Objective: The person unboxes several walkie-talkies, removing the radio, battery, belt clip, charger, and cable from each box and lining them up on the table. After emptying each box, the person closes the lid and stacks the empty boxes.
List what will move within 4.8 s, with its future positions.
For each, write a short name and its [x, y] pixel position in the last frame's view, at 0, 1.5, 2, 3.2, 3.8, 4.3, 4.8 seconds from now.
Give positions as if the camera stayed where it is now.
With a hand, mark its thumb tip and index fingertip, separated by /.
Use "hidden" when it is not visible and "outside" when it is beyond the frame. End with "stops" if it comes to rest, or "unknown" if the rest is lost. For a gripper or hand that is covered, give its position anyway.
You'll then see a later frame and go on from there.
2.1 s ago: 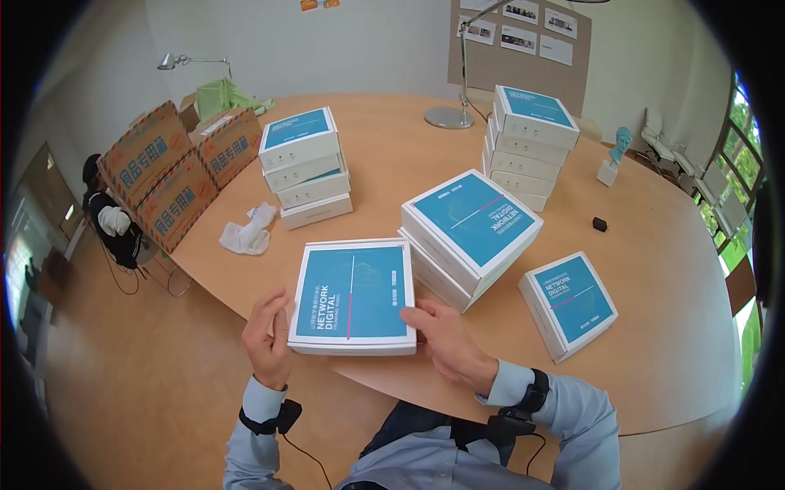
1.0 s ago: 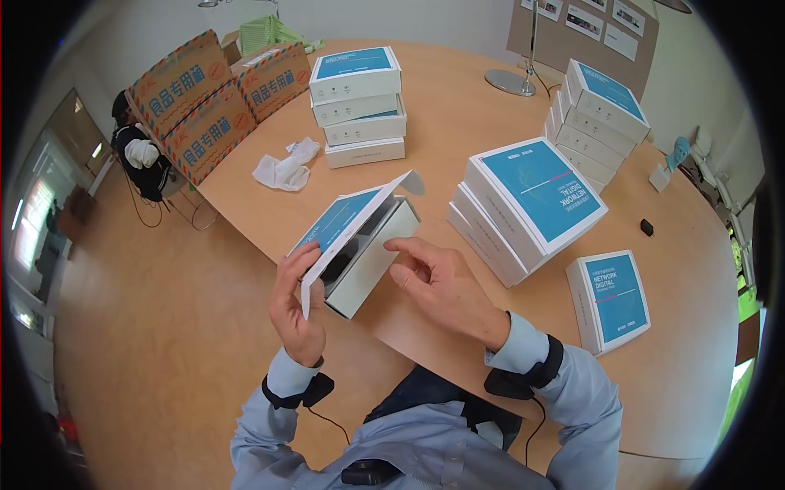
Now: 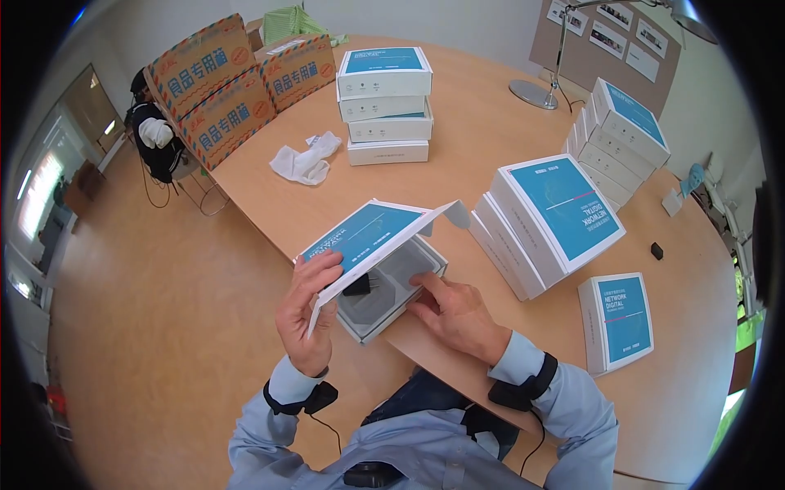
white box with teal lid: [375, 263] [374, 257] [366, 247] [395, 227] [367, 212] [382, 216] [414, 266]
white box with teal lid: [558, 212] [558, 212] [558, 212] [558, 212] [560, 208] [575, 224] [532, 219]
white box with teal lid: [514, 245] [514, 245] [514, 245] [514, 245] [514, 245] [514, 245] [526, 233]
left hand: [336, 300]/[341, 272] [346, 329]/[339, 292] [318, 298]/[313, 264] [327, 212]/[332, 199] [327, 266]/[331, 233] [359, 271]/[359, 238] [471, 288]/[493, 243]
right hand: [416, 305]/[420, 286] [454, 297]/[438, 262] [447, 283]/[433, 245] [466, 200]/[452, 192] [615, 216]/[619, 208] [628, 243]/[616, 236] [610, 231]/[589, 217]

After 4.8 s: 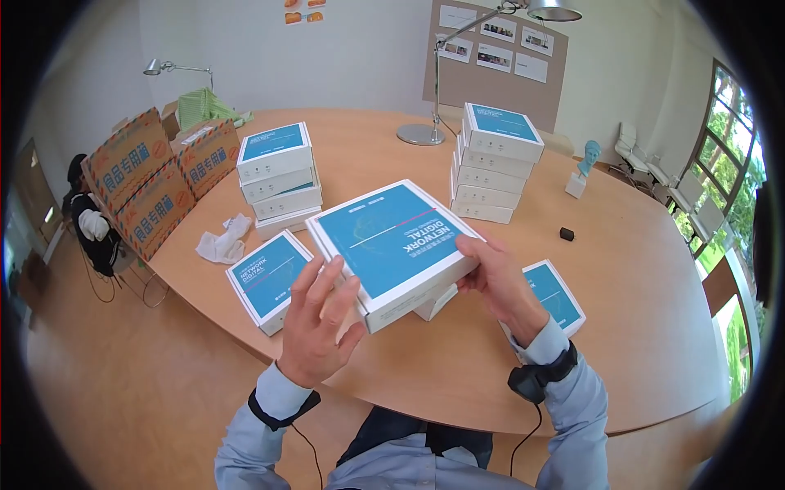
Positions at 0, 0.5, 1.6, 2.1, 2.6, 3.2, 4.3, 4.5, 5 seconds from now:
white box with teal lid: [394, 249] [275, 252] stops
white box with teal lid: [417, 260] [429, 251] [366, 336] [357, 326] [357, 320] [354, 325] [373, 357] stops
white box with teal lid: [432, 306] [432, 306] [432, 306] [418, 262] [420, 253] [414, 249] [409, 294] [409, 289] [393, 297]
left hand: [353, 315]/[342, 274] [254, 306]/[252, 278] [353, 391]/[349, 378] [335, 374]/[344, 360] [331, 370]/[339, 351] [332, 366]/[345, 350] [362, 356]/[363, 328] [358, 352]/[355, 333] [328, 284]/[327, 276]
right hand: [462, 236]/[448, 231] [472, 246]/[482, 239] [426, 322]/[423, 321] [466, 250]/[475, 247] [469, 235]/[467, 234] [476, 238]/[465, 241] [449, 276]/[439, 291] [446, 280]/[437, 296] [441, 287]/[431, 296]

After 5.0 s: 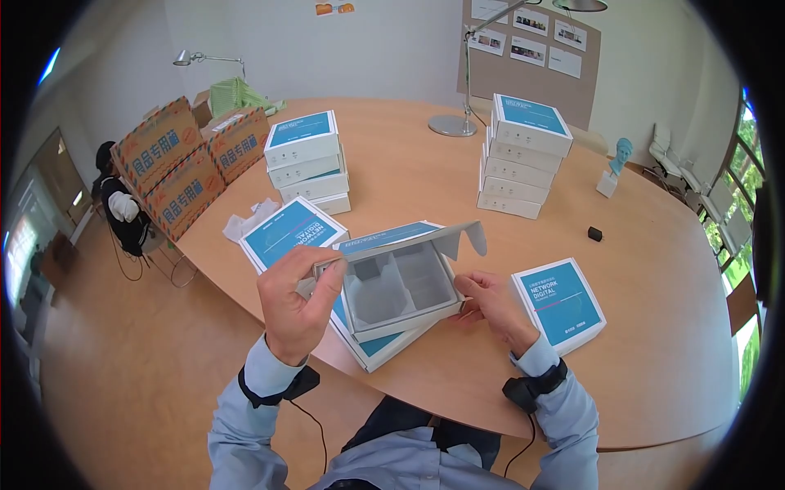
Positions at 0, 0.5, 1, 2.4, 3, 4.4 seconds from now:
white box with teal lid: [396, 282] [403, 278] [403, 292] [403, 283] [405, 293] [414, 295]
left hand: [337, 266]/[337, 258] [357, 310]/[353, 297] [363, 360]/[369, 338] [339, 304]/[312, 260] [334, 303]/[315, 272] [361, 329]/[357, 308]
right hand: [459, 278]/[449, 287] [461, 277]/[451, 289] [460, 276]/[450, 285] [490, 254]/[474, 228] [479, 275]/[465, 241] [472, 270]/[459, 260]

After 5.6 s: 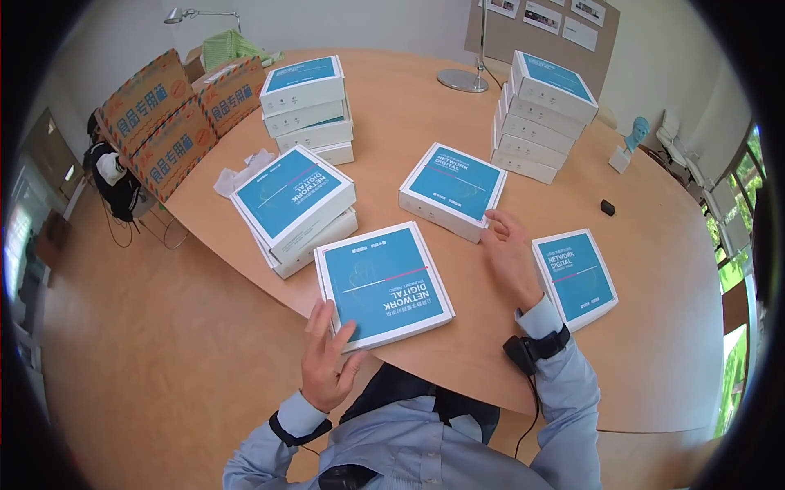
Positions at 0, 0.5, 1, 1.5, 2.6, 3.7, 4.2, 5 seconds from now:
white box with teal lid: [384, 285] [412, 295] [430, 294] [438, 310] [452, 353] [446, 328] [453, 302] [485, 263]
left hand: [367, 354]/[352, 321] [364, 355]/[352, 327] [393, 361]/[397, 327] [391, 367]/[408, 347] [490, 348]/[470, 316] [353, 340]/[357, 309] [375, 292]/[385, 260] [403, 214]/[418, 201]
right hand: [485, 234]/[488, 219] [479, 268]/[485, 242] [477, 288]/[479, 258] [482, 283]/[472, 259] [502, 261]/[483, 269] [507, 344]/[501, 313] [524, 312]/[513, 292] [566, 255]/[549, 238]

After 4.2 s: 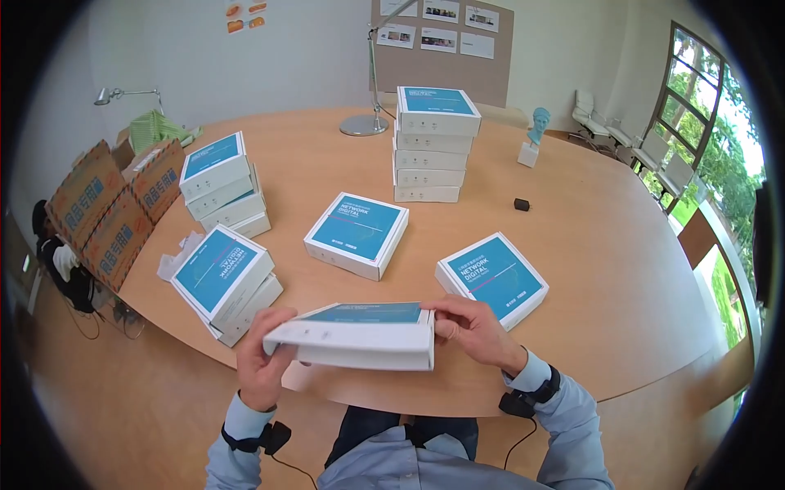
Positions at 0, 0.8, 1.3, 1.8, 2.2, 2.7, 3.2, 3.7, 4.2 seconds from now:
white box with teal lid: [356, 334] [376, 294] [375, 295] [375, 300] [361, 230] [356, 211] stops
white box with teal lid: [493, 281] [493, 281] [493, 281] [493, 281] [493, 281] [493, 281] [490, 284] [469, 263] [469, 263]
left hand: [293, 340]/[293, 312] [296, 271]/[311, 257] [303, 272]/[314, 255] [315, 307]/[321, 280] [297, 279]/[293, 232] [313, 231]/[300, 222] [344, 238]/[340, 223] [441, 320]/[448, 271] [437, 299]/[446, 266]
right hand: [433, 327]/[420, 312] [450, 268]/[434, 257] [450, 277]/[436, 257] [442, 298]/[431, 273] [425, 280]/[419, 241] [380, 251]/[376, 229] [529, 254]/[535, 244] [516, 274]/[512, 264] [528, 262]/[509, 262]

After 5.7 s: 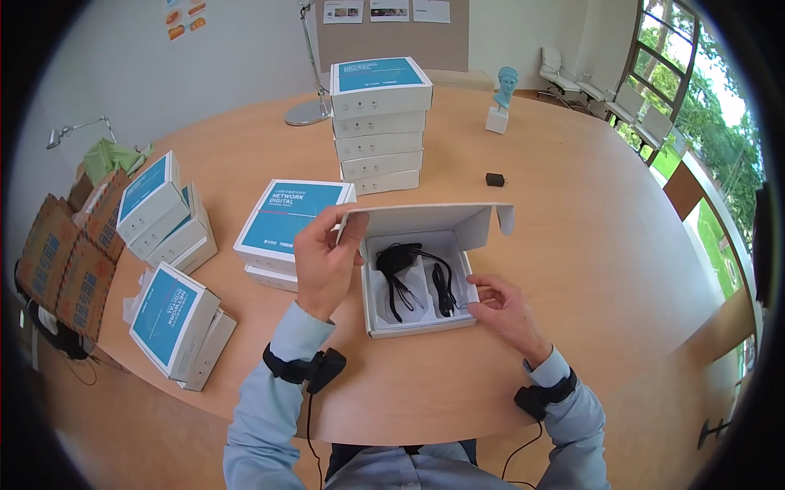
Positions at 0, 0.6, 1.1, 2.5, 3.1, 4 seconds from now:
white box with teal lid: [418, 276] [342, 198] [304, 223] [280, 294] [460, 316] [452, 313]
left hand: [363, 216]/[365, 210] [358, 189]/[364, 196] [361, 191]/[366, 191] [361, 202]/[363, 207] [372, 333]/[376, 297] [381, 344]/[382, 306]
right hand: [472, 305]/[470, 281] [496, 189]/[498, 173] [497, 202]/[499, 195] [468, 277]/[468, 277] [495, 305]/[489, 266] [491, 323]/[486, 279]

